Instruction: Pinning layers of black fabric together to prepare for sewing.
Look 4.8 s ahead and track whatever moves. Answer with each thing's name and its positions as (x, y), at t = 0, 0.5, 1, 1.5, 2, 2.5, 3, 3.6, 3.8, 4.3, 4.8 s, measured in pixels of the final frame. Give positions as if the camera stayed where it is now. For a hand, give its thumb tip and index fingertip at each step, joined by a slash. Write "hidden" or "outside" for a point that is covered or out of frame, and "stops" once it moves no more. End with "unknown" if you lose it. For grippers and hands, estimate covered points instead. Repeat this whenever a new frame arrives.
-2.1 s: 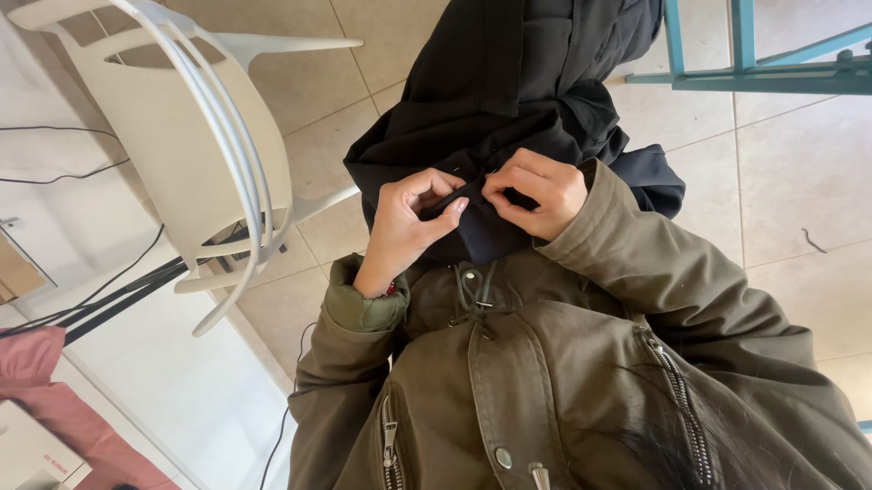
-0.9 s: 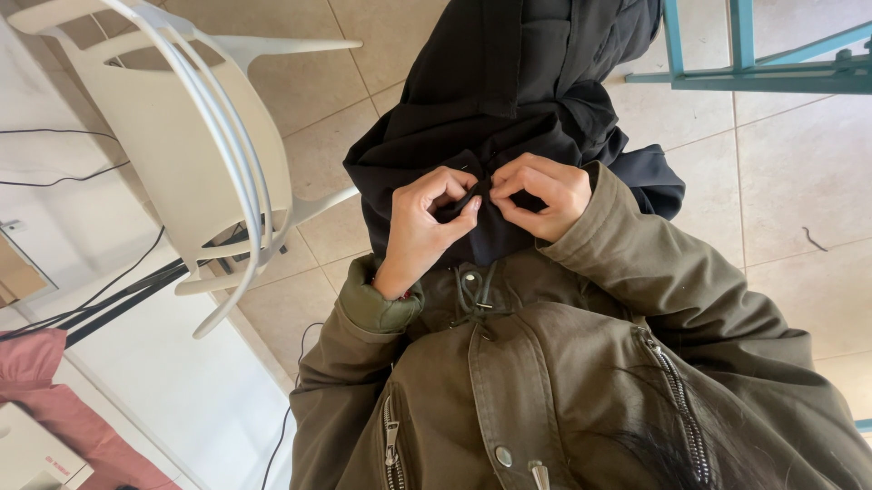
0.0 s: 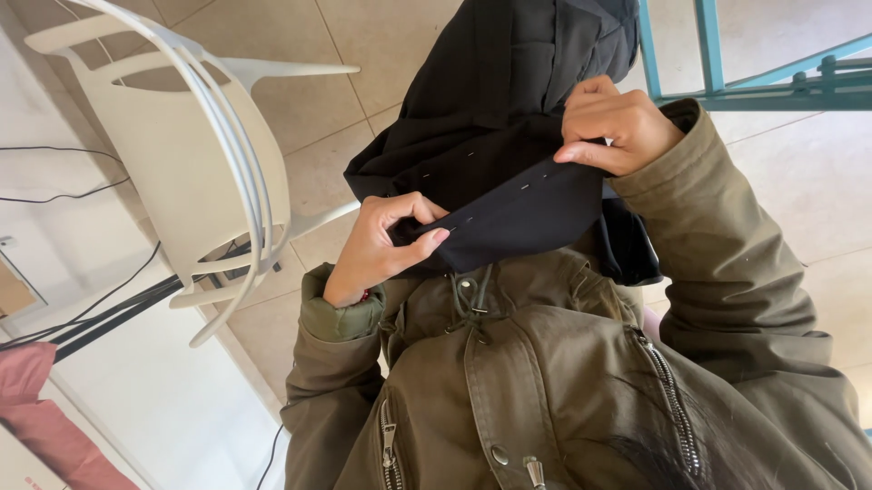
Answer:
black fabric garment: (497, 170) (501, 170) (469, 120) (497, 165) (491, 156) (483, 124) (483, 125) (505, 110) (612, 56) (536, 128) (520, 185)
left hand: (444, 235)/(427, 236) (433, 225)/(431, 220) (496, 221)/(498, 204) (415, 197)/(370, 222) (430, 191)/(378, 218) (495, 217)/(401, 149) (500, 208)/(441, 160) (508, 202)/(446, 147) (588, 233)/(540, 33) outside/(588, 1) (491, 254)/(510, 213)
right hand: (559, 163)/(573, 155) (602, 151)/(621, 139) (533, 222)/(516, 186) (648, 191)/(658, 177) (615, 212)/(631, 166) (583, 172)/(622, 116) (565, 140)/(585, 90) (626, 117)/(686, 66) (841, 142)/outside (441, 281)/(459, 276) (525, 101)/(441, 109)

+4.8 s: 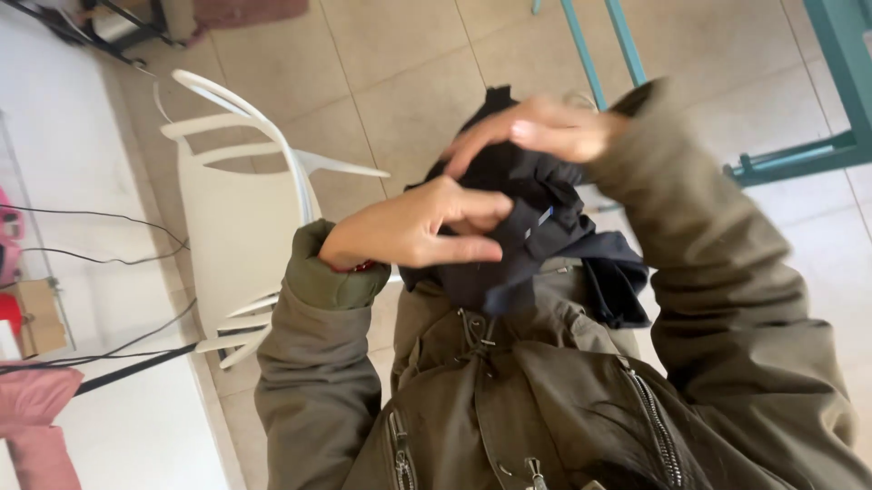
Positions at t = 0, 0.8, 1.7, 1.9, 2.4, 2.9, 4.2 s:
black fabric garment: (518, 211) (459, 263) (508, 226) (507, 234) (518, 230) (515, 226) (496, 227)
left hand: (497, 258)/(511, 234) (344, 283)/(359, 265) (457, 215)/(416, 250) (448, 209)/(439, 246) (481, 233)/(469, 235) (510, 241)/(506, 239) (500, 259)/(494, 237)
right hand: (519, 147)/(463, 169) (520, 175)/(506, 166) (572, 218)/(571, 206) (585, 222)/(585, 209) (515, 314)/(502, 305) (535, 251)/(534, 241) (532, 266)/(527, 224)

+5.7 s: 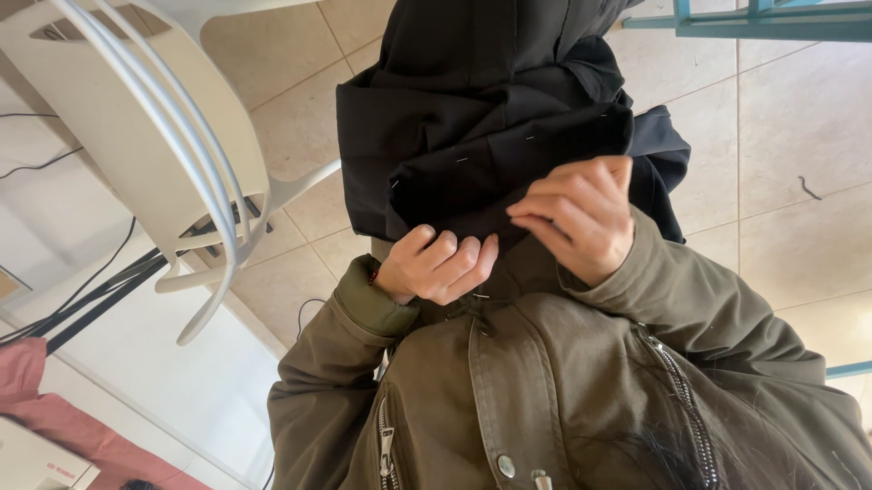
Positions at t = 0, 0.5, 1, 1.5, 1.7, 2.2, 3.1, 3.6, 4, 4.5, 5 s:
black fabric garment: (484, 136) (486, 136) (484, 135) (487, 136) (488, 135) (487, 134) (478, 123) (478, 120) (484, 126) (491, 120) (477, 114)
left hand: (476, 240)/(492, 235) (475, 244)/(489, 238) (473, 216)/(474, 207) (423, 165)/(413, 171) (408, 145)/(377, 176) (408, 142)/(407, 153) (465, 148)/(466, 143) (469, 152)/(469, 153) (464, 158)/(456, 147) (466, 165)/(454, 151) (469, 169)/(457, 150)
right hand: (517, 216)/(522, 204) (504, 220)/(504, 207) (533, 206)/(541, 179) (582, 126)/(606, 113) (584, 112)/(613, 102) (570, 109)/(589, 100) (493, 157)/(483, 145) (496, 163)/(479, 151) (545, 130)/(558, 98) (564, 118)/(574, 113) (494, 155)/(497, 136)

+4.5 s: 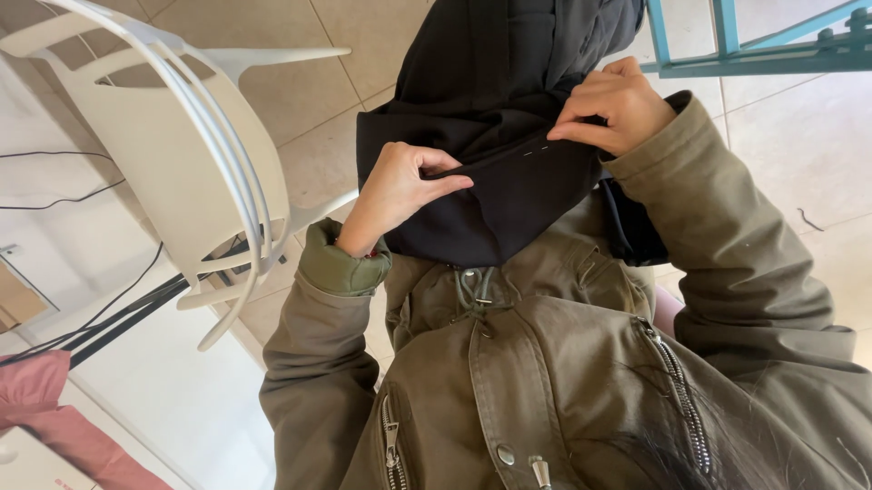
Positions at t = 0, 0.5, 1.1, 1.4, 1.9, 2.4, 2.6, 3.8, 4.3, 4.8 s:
black fabric garment: (490, 143) (477, 137) (474, 135) (474, 135) (475, 134) (488, 137) (488, 136) (489, 136) (482, 141) (481, 141)
left hand: (469, 182)/(457, 171) (471, 185)/(460, 169) (471, 180)/(466, 164) (445, 169)/(452, 164) (474, 168)/(470, 161) (470, 167)/(463, 161) (470, 169)/(464, 162) (464, 187)/(460, 139) (458, 183)/(438, 154) (466, 167)/(456, 172)
right hand: (556, 140)/(565, 136) (494, 173)/(496, 157) (487, 165)/(486, 150) (488, 164)/(487, 149) (488, 167)/(486, 155) (503, 178)/(494, 162) (499, 175)/(487, 161) (487, 163)/(494, 165) (484, 161)/(489, 162) (484, 165)/(486, 165)

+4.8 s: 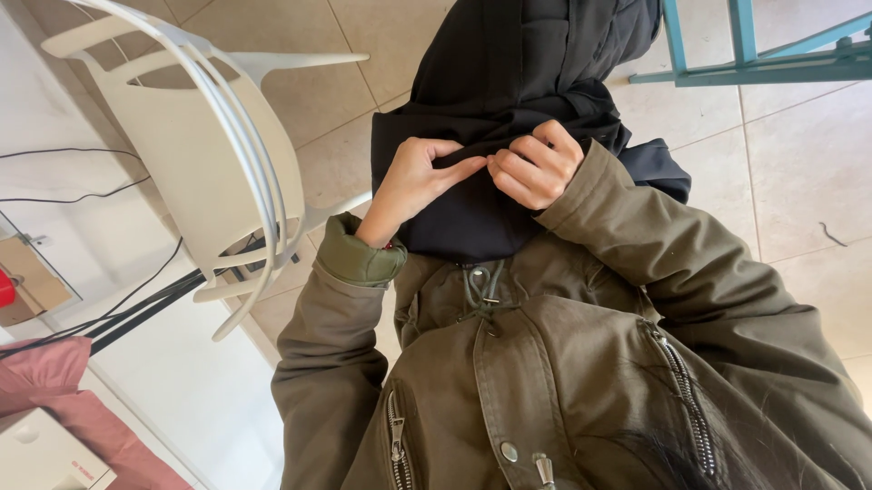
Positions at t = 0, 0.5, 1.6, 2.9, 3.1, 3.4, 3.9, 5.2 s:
black fabric garment: (496, 136) (503, 143) (518, 137) (504, 123) stops
right hand: (499, 160)/(501, 160) (577, 141)/(584, 135) (704, 334)/(674, 370) (514, 147)/(515, 140) (518, 150)/(515, 144) (517, 149)/(514, 144) (514, 148)/(515, 143) (524, 143)/(525, 137)

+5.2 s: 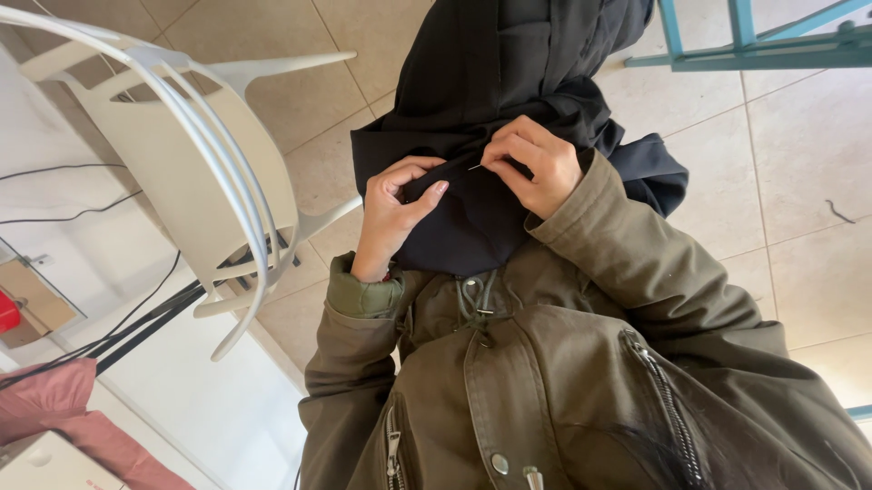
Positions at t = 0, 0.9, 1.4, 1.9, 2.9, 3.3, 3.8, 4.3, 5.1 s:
black fabric garment: (477, 143) (491, 146) (497, 147) (503, 156) (495, 135) stops
silver sewing pin: (476, 167) outside hidden hidden hidden hidden hidden hidden hidden
silver sewing pin: hidden hidden hidden hidden (519, 176) (490, 159) (487, 157) hidden hidden
left hand: (445, 183)/(438, 185) (430, 166)/(430, 167) (439, 167)/(443, 163) (444, 173)/(448, 161) (469, 174)/(459, 179) (465, 175)/(463, 178) (468, 174)/(468, 174) (475, 172)/(469, 164) (478, 176)/(477, 171)
right hand: (492, 161)/(493, 156) outside outside outside (540, 161)/(538, 157) (507, 151)/(504, 148) (506, 153)/(500, 150) (505, 154)/(496, 152) (503, 155)/(503, 151)

